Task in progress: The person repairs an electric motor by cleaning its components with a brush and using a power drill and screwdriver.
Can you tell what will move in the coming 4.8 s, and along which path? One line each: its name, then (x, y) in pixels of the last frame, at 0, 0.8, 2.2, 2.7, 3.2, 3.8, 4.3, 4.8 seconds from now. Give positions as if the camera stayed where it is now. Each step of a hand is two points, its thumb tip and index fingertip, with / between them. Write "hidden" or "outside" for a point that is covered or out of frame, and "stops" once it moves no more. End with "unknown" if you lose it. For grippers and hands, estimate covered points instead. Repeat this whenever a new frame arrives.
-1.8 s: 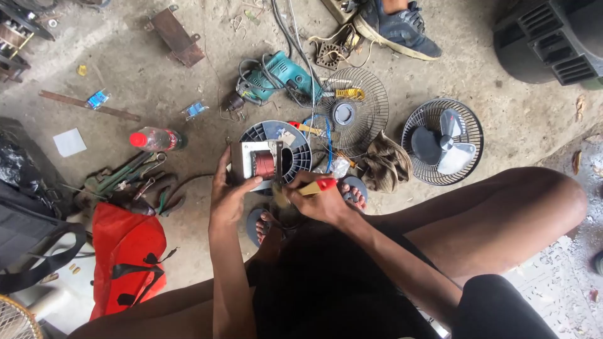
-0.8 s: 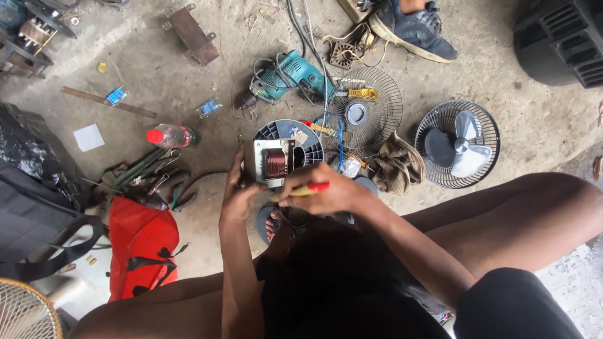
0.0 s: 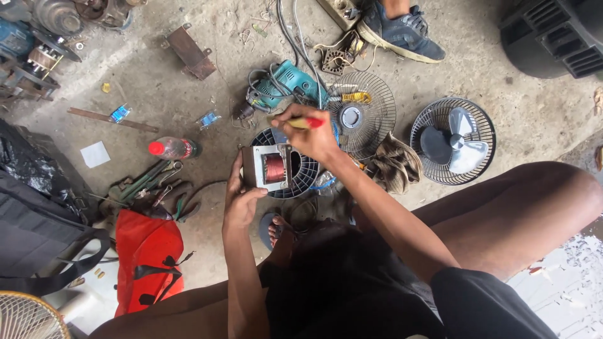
transformer with copper coil: (268, 168) (258, 170) (274, 170) (274, 171) (273, 170) (275, 166) (287, 166) (291, 162)
paintbrush with red-tipped wooden handle: (299, 122) (279, 180) (323, 182) (322, 184) (318, 185) (330, 185) (322, 165) (303, 150)
left hand: (269, 195)/(245, 151) (262, 195)/(242, 157) (282, 173)/(253, 152) (280, 175)/(252, 152) (276, 172)/(252, 150) (283, 171)/(252, 148) (293, 181)/(257, 149) (237, 187)/(235, 176)
right hand: (275, 127)/(280, 127) (265, 184)/(265, 181) (306, 189)/(307, 183) (304, 188)/(304, 184) (301, 187)/(303, 186) (313, 192)/(314, 185) (299, 166)/(298, 162) (288, 150)/(286, 149)

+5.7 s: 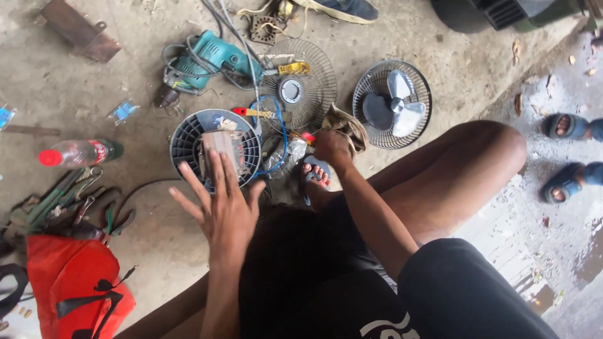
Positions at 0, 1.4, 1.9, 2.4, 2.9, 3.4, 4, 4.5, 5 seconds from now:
transformer with copper coil: (222, 153) (210, 172) (215, 172) (216, 161) (224, 161) (217, 168) (212, 164) (216, 163) (222, 165)
paintbrush with red-tipped wooden handle: (312, 139) (292, 185) stops
wire brush with yellow handle: (278, 71) (278, 71) (277, 88) (309, 82) (248, 137) (246, 152) (216, 161) (243, 129) (245, 143)
left hand: (265, 180)/(223, 154) (238, 176)/(188, 143) (238, 172)/(188, 154) (234, 172)/(164, 164) (205, 192)/(163, 163) (204, 192)/(165, 158) (205, 197)/(167, 155) (206, 195)/(171, 154) (216, 197)/(178, 156)
right hand: (318, 147)/(322, 141) (311, 97)/(319, 98) (288, 95)/(289, 83) (311, 70)/(312, 61) (269, 137)/(282, 122) (276, 147)/(258, 132) (244, 149)/(230, 141) (261, 127)/(235, 122) (261, 133)/(246, 130)

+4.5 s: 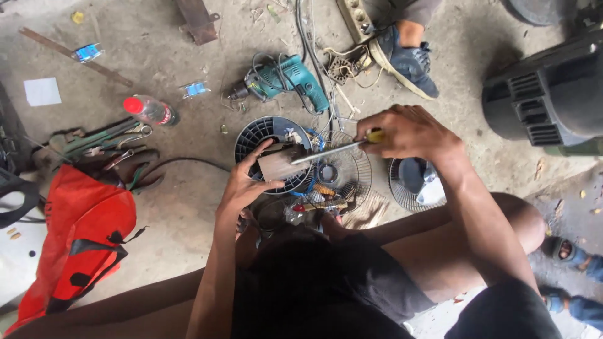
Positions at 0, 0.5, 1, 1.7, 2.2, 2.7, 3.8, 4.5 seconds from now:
transformer with copper coil: (282, 163) (286, 167) (288, 169) stops
wire brush with yellow handle: (353, 145) (347, 156) (323, 170) (349, 154) (362, 155) (351, 159) (331, 164) (322, 175)
left hand: (287, 187)/(273, 140) (290, 193)/(276, 144) (295, 192)/(279, 146) (295, 189)/(278, 142) (293, 189)/(277, 144) (300, 191)/(284, 145) (302, 182)/(284, 149) (276, 152)/(282, 154)
right hand: (366, 149)/(344, 136) (362, 154)/(349, 146) (341, 169)/(326, 159) (364, 153)/(349, 145) (377, 156)/(363, 146) (361, 161)/(352, 150) (345, 161)/(341, 153) (333, 209)/(324, 177)

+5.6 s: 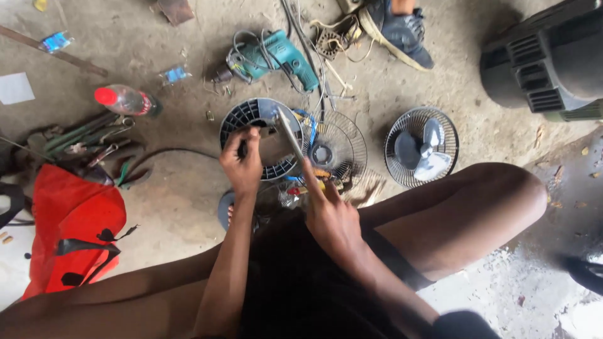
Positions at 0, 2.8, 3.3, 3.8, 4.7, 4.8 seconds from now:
wire brush with yellow handle: (303, 162) hidden (344, 136) (307, 149) (300, 145) (295, 119)

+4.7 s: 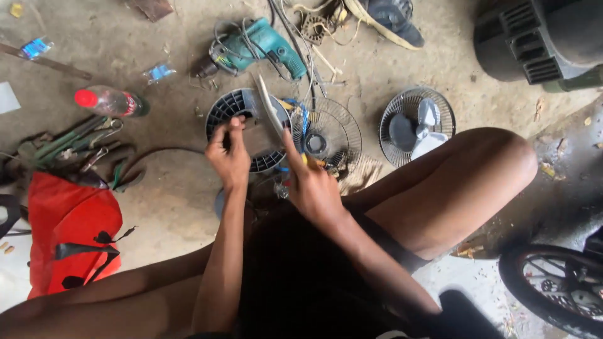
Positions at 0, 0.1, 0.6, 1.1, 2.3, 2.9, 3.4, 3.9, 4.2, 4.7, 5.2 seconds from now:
transformer with copper coil: (255, 137) (255, 136) (256, 139) (256, 140) (250, 141) (251, 140) (258, 139) (265, 137) (271, 125) (279, 125) (269, 135)
wire brush with yellow handle: (285, 138) (276, 116) (260, 117) (265, 131) (180, 165) (166, 156) (220, 137) (349, 116) (384, 98) (356, 131) (322, 168)
beige rag: (364, 175) (364, 175) (364, 175) (364, 175) (364, 175) (364, 175) (364, 175) (364, 175) (364, 175) (364, 175) (356, 188)
left hand: (235, 119)/(242, 120) (234, 117)/(242, 119) (234, 119)/(243, 120) (234, 123)/(243, 124) (231, 124)/(240, 125) (227, 121)/(238, 118) (231, 124)/(240, 122) (290, 141)/(252, 110) (278, 121)/(255, 103) (280, 116)/(268, 106) (270, 128)/(258, 118)
right hand: (294, 171)/(284, 134) (281, 142)/(271, 111) (286, 149)/(283, 111) (288, 160)/(283, 123) (285, 158)/(278, 119) (285, 155)/(277, 117) (293, 136)/(286, 106) (342, 135)/(344, 113) (343, 136)/(345, 105) (322, 170)/(331, 131) (360, 172)/(371, 170)

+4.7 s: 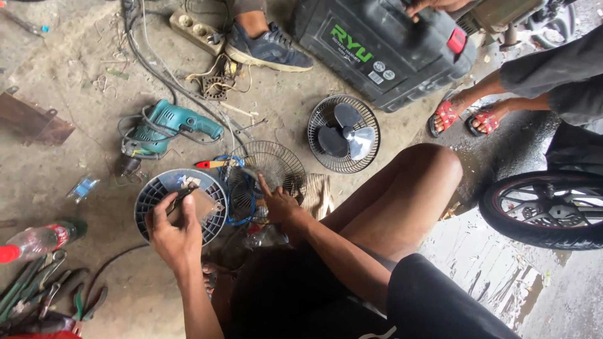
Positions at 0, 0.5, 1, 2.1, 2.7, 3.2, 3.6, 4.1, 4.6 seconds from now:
transformer with copper coil: (193, 206) (188, 220) (191, 224) (183, 222) (188, 227) (177, 229) (186, 227) (181, 231) (178, 235)
wire brush with yellow handle: (261, 186) (205, 263) stops
beige rag: (318, 195) (313, 211) (313, 196) (214, 202) (184, 207) (171, 226) (203, 199) (183, 218) (166, 251)
left hand: (190, 199)/(175, 194) (183, 216)/(167, 211) (191, 219)/(172, 210) (131, 230)/(155, 215) (138, 234)/(160, 219) stops
right hand: (270, 213)/(261, 175) (311, 195)/(320, 188) (322, 179)/(327, 173) (219, 178)/(227, 183) (187, 205)/(196, 196) (178, 233)/(192, 220) (203, 187)/(217, 181) (179, 224)/(191, 206) (186, 256)/(164, 238)

